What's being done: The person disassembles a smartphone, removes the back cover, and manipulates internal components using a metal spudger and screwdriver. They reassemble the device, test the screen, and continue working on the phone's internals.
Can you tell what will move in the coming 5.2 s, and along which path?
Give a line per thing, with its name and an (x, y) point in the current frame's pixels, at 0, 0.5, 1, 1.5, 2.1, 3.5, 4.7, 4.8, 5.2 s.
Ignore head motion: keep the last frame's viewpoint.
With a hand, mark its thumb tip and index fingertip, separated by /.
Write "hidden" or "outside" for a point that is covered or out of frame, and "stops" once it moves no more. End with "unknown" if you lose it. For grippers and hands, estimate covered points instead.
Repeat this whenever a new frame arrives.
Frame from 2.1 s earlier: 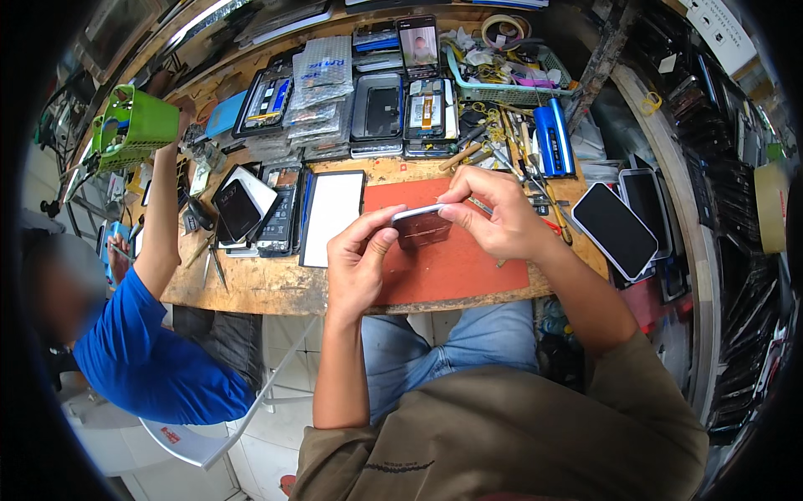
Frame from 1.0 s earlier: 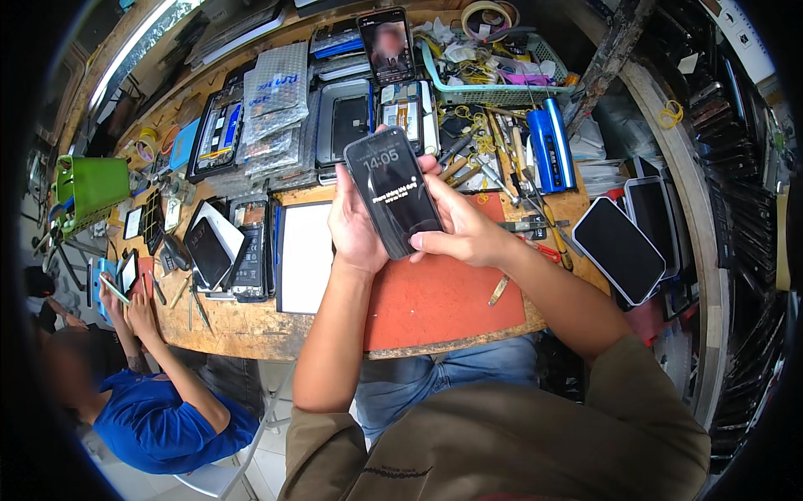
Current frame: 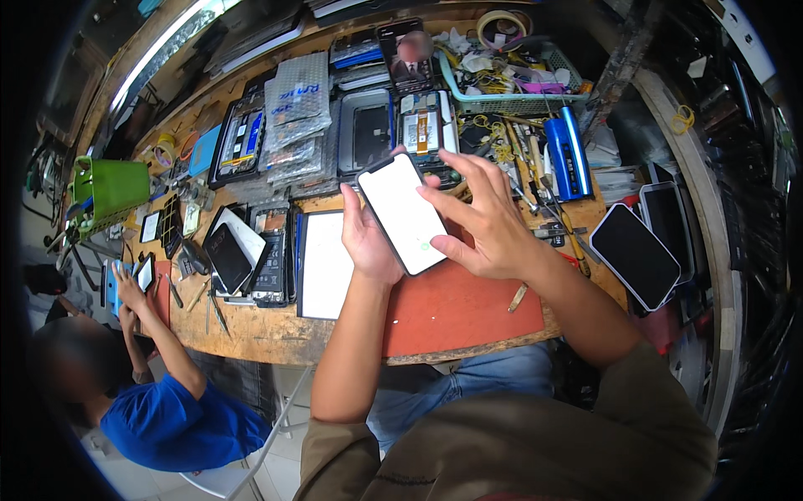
smartphone with light-colored frame: (404, 214) (410, 216) (400, 205) (417, 197) (480, 223) hidden hidden hidden (495, 205)
left hand: (339, 184)/(402, 151) (412, 197)/(411, 163) (355, 178)/(380, 150) (450, 209)/(432, 162) (485, 255)/(466, 189) (495, 221)/(480, 203) (500, 224)/(481, 193) (500, 223)/(479, 196) (498, 226)/(478, 208)
right hand: (432, 247)/(425, 197) (430, 260)/(421, 232) (428, 227)/(418, 206) (450, 196)/(441, 199) (488, 152)/(482, 156) (347, 235)/(353, 230) (362, 210)/(366, 207) (359, 211)/(361, 209) (355, 214)/(358, 210)

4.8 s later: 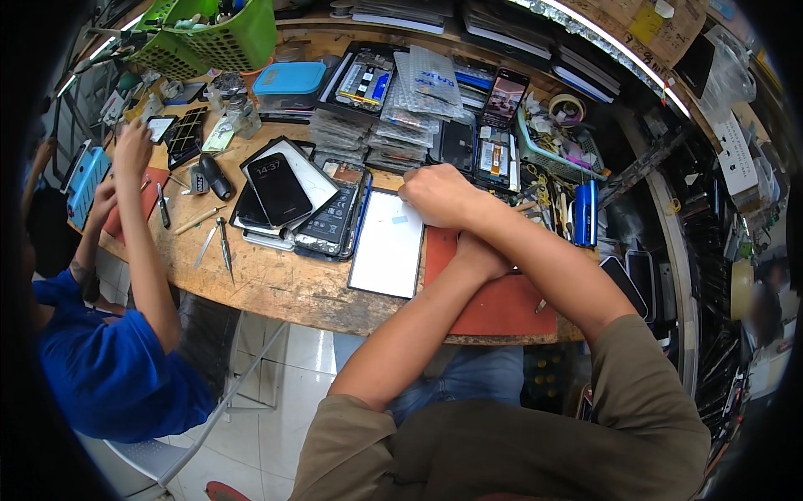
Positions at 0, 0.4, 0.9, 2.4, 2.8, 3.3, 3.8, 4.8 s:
smartphone with light-colored frame: hidden (520, 236) (509, 241) (479, 237) (473, 236) (475, 241) (496, 234) (443, 264)
left hand: (528, 248)/(514, 224) (520, 252)/(504, 235) (515, 246)/(501, 230) (494, 208)/(467, 222) (490, 209)/(464, 224) (494, 215)/(461, 228) (518, 239)/(501, 211) (512, 254)/(498, 227)
right hand: (416, 201)/(416, 200) (408, 202)/(409, 201) (402, 215)/(398, 211) (514, 211)/(510, 224) (507, 215)/(511, 226) (507, 221)/(508, 228) (505, 219)/(498, 233) (452, 212)/(445, 201)

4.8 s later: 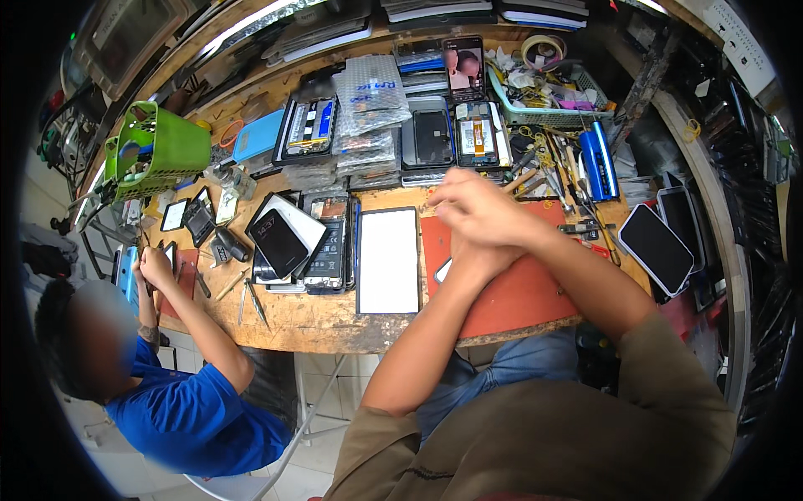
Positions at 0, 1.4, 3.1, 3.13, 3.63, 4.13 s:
smartphone with light-colored frame: (457, 261) (480, 243) (478, 254) (478, 254) (482, 250) (459, 238)
left hand: (526, 231)/(505, 207) (534, 230)/(508, 207) (512, 245)/(483, 225) (511, 246)/(483, 225) (519, 238)/(496, 220) (493, 197)/(469, 200)
right hand: (446, 209)/(437, 200) (422, 213)/(418, 207) (501, 229)/(504, 232) (502, 229)/(504, 233) (515, 186)/(510, 194) (592, 143)/(591, 138)

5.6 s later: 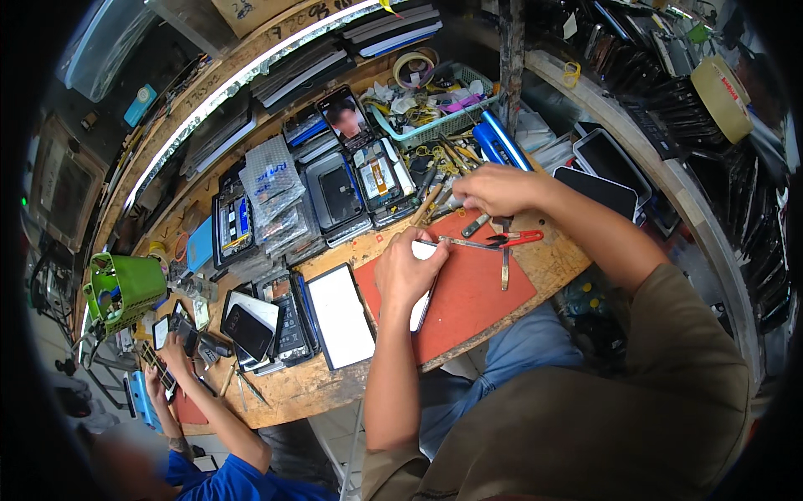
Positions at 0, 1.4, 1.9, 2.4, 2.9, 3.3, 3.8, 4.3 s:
silver precision screwdriver: (448, 208) (451, 189) (453, 188) (451, 196) stops
left hand: (447, 245)/(426, 247) (445, 261)/(417, 257) stops
right hand: (468, 211)/(465, 203) (426, 199)/(420, 190) (432, 199)/(421, 188) (432, 204)/(429, 201) (432, 191)/(432, 204) (433, 196)/(429, 203) (433, 187)/(419, 189) (433, 195)/(420, 197)

